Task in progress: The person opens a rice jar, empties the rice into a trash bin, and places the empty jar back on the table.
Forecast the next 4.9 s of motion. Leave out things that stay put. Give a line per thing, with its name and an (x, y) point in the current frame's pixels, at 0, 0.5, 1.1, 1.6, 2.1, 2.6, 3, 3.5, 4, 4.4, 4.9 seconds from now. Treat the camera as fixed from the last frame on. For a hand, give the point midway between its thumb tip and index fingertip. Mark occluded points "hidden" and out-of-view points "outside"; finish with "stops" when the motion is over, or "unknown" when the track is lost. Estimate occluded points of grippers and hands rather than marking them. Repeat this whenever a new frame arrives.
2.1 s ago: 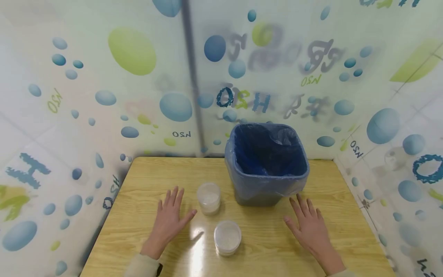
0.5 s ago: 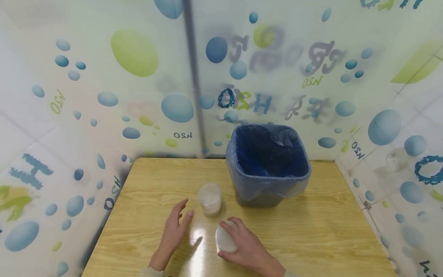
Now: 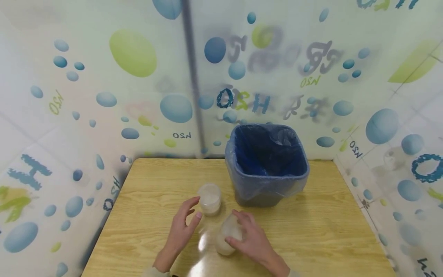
clear plastic rice jar: (228, 237) (230, 225) (230, 225) (229, 225) (227, 225) (227, 228) (227, 233) (226, 220) (225, 218) (225, 218) (226, 214)
clear round jar lid: (235, 227) (245, 215) (245, 215) (241, 217) (238, 218) (238, 223) (237, 230) (240, 215) (240, 215) (240, 216) (241, 209)
left hand: (196, 206) (220, 219) (231, 225) (229, 220) (228, 222) (230, 224) (232, 229) (228, 217) (227, 216) (227, 216) (227, 212)
right hand: (225, 225) (237, 211) (237, 210) (233, 211) (230, 208) (231, 215) (229, 224) (233, 208) (231, 211) (231, 217) (238, 204)

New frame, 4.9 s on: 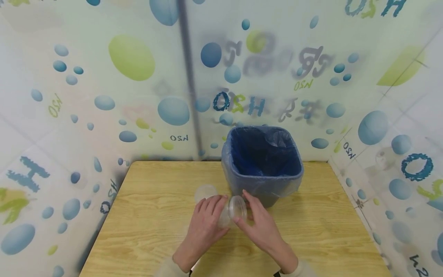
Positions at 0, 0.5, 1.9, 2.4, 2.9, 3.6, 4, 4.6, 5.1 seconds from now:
clear plastic rice jar: (223, 215) (223, 216) (223, 215) (220, 218) (221, 220) (222, 217) (222, 218) (217, 214) (214, 208)
clear round jar lid: (237, 209) (238, 214) (236, 212) (235, 216) (236, 218) (238, 215) (240, 217) (247, 221) (250, 237)
left hand: (223, 212) (225, 213) (222, 215) (222, 216) (221, 217) (223, 216) (223, 217) (217, 213) (211, 207)
right hand: (234, 204) (230, 210) (232, 208) (230, 216) (230, 219) (231, 211) (231, 215) (238, 218) (242, 235)

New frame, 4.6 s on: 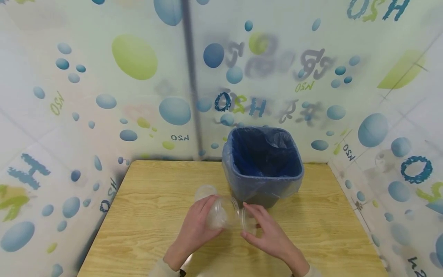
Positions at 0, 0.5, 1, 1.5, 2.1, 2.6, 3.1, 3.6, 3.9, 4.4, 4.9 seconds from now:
clear plastic rice jar: (217, 214) (214, 208) (213, 203) (210, 199) (205, 198) (203, 192) (199, 178) (205, 164) (210, 161) (212, 157) (213, 154)
clear round jar lid: (248, 221) (250, 237) stops
trash bin with blue liner: (262, 167) (262, 167) (262, 167) (262, 167) (262, 167) (261, 167) (253, 168) stops
left hand: (217, 213) (211, 207) (209, 202) (206, 199) (201, 198) (198, 193) (194, 179) (200, 163) (205, 160) (209, 157) (212, 155)
right hand: (238, 218) (241, 235) (242, 238) (261, 216) (305, 167) (292, 166) (283, 168) stops

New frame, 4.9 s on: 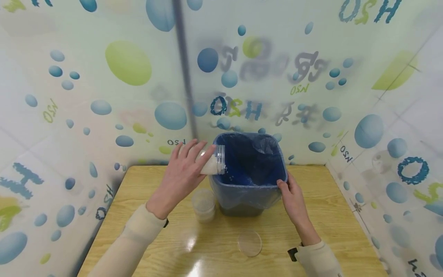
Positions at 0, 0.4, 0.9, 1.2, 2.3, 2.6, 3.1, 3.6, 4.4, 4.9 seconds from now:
clear plastic rice jar: (209, 159) (210, 158) (212, 157) (212, 157) (215, 156) (215, 155) (216, 156) stops

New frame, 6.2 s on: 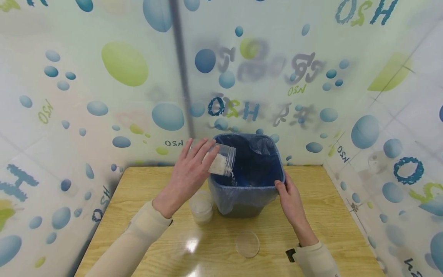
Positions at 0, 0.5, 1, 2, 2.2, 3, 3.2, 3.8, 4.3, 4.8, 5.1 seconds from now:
clear plastic rice jar: (218, 158) (218, 159) (218, 159) (219, 159) (220, 159) (220, 159) (219, 158) (220, 159) (224, 161) stops

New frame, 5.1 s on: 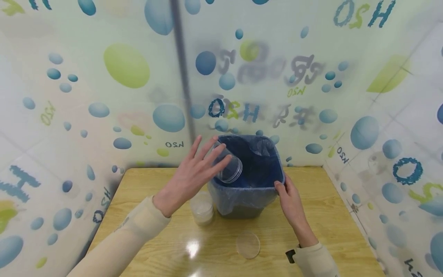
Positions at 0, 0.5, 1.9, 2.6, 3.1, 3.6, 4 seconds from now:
clear plastic rice jar: (226, 163) (225, 162) (168, 185) (163, 213) (160, 217) stops
left hand: (213, 161) (214, 162) (166, 188) (160, 213) (155, 218) (148, 218) (153, 208)
right hand: (275, 173) (275, 174) (275, 174) (275, 174) (276, 174) (279, 174) (285, 175)

